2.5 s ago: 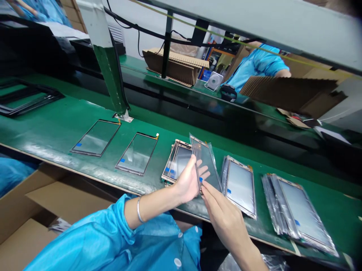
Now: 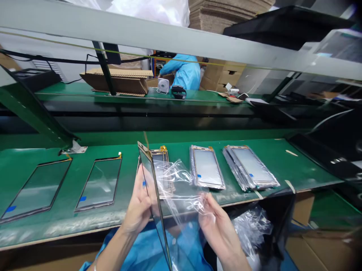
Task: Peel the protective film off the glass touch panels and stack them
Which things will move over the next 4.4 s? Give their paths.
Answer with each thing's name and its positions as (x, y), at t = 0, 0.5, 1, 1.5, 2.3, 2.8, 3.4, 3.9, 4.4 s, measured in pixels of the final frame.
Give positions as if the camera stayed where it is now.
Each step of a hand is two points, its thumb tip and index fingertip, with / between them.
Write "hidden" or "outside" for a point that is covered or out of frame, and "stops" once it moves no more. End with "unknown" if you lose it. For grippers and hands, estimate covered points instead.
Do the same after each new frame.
glass touch panel with blue sticker: hidden (137, 171) (147, 168) (153, 166) stops
glass touch panel with blue sticker: (207, 166) (207, 166) (207, 166) (207, 166) (206, 167) (206, 167) (209, 165) (221, 165) (215, 162)
clear protective film: (181, 199) (212, 191) (231, 209) (246, 224) hidden hidden hidden hidden hidden
clear protective film: hidden hidden hidden hidden (206, 167) (205, 167) (209, 165) (221, 165) (215, 162)
right hand: (204, 193)/(203, 192) (245, 201)/(243, 199) unknown

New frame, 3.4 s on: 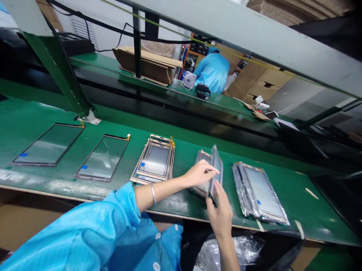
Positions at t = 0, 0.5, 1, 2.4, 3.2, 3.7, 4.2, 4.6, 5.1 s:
glass touch panel with blue sticker: (215, 175) (229, 179) (223, 174) (176, 186) (148, 192) (148, 161) (156, 158) stops
clear protective film: (215, 175) (230, 179) (225, 174) (217, 165) (170, 230) outside (230, 253) hidden hidden
left hand: (216, 173)/(219, 173) (246, 187)/(241, 166) (202, 175)/(207, 170) (164, 190)/(163, 191) (152, 193)/(149, 170) (151, 158)/(149, 156) (152, 153)/(152, 140) (183, 177)/(181, 179) (185, 179)/(184, 184)
right hand: (209, 196)/(214, 182) (245, 190)/(243, 201) (225, 179)/(230, 192) (234, 170)/(232, 174) (187, 188)/(185, 196) outside (230, 231)/(231, 241) (195, 199)/(194, 190) (187, 185)/(186, 190)

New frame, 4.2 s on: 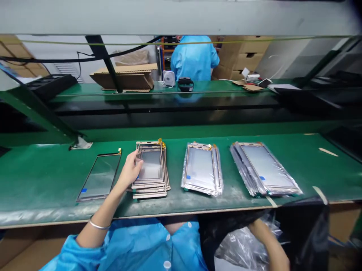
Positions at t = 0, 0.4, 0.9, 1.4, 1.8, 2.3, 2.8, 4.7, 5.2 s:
glass touch panel with blue sticker: (201, 167) (201, 167) (201, 167) (205, 163) (192, 168) (178, 165) (188, 177) hidden (174, 217)
clear protective film: hidden (200, 168) (200, 168) (205, 162) (192, 168) (179, 165) (208, 163) hidden hidden
left hand: (142, 160)/(139, 148) (176, 175)/(176, 178) (180, 177)/(181, 182) (191, 168)/(194, 167) (163, 157)/(187, 162) (147, 160)/(168, 157) (169, 186)/(173, 172) unknown
right hand: (245, 217)/(247, 226) (191, 194)/(190, 185) (181, 182)/(182, 187) (196, 169)/(200, 175) (169, 204)/(164, 191) (165, 201)/(155, 197) (217, 159)/(216, 163) unknown

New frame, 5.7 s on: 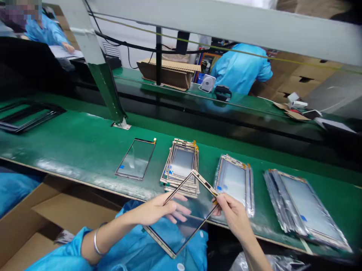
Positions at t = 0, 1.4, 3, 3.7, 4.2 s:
glass touch panel with blue sticker: (181, 213) (174, 213) (186, 169) (187, 174) (185, 175)
beige adhesive backing strip: (205, 184) (306, 249) hidden hidden hidden
left hand: (180, 203)/(186, 202) (169, 192)/(178, 196) (180, 171)/(181, 161) (177, 185)/(181, 169) (174, 192)/(180, 175)
right hand: (217, 196)/(214, 207) (340, 247)/(342, 255) (258, 250)/(257, 252) (210, 208)/(212, 205) (209, 207)/(212, 210)

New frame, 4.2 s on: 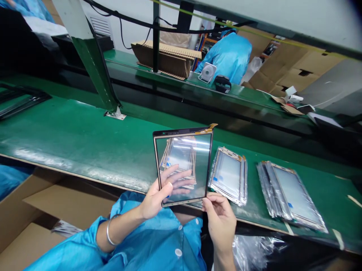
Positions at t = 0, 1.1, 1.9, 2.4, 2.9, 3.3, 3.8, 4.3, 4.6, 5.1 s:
glass touch panel with blue sticker: (180, 155) (180, 155) (180, 155) (180, 155) (180, 155) (178, 156) (179, 155) (183, 198) (183, 197) (177, 202)
glass touch panel with blue sticker: (183, 167) (181, 173) (183, 168) (141, 138) (72, 139) (66, 140) stops
left hand: (172, 184)/(178, 167) (174, 182)/(177, 166) (174, 188)/(176, 169) (138, 145)/(133, 134) (67, 138)/(59, 130) (166, 163)/(166, 151) (171, 166)/(165, 149) (174, 196)/(184, 188) (172, 198)/(182, 190) (173, 197)/(181, 192)

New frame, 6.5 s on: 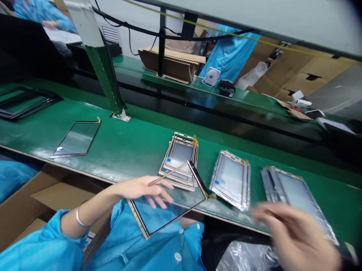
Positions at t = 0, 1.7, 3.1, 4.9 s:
glass touch panel with blue sticker: (167, 199) (181, 162) (172, 163) (78, 138)
left hand: (163, 191)/(173, 190) (174, 167)/(178, 155) (164, 172)/(165, 154) (177, 150)/(178, 142)
right hand: (243, 206)/(242, 200) (235, 240)/(227, 237) (203, 198)/(205, 196) (185, 170)/(188, 161)

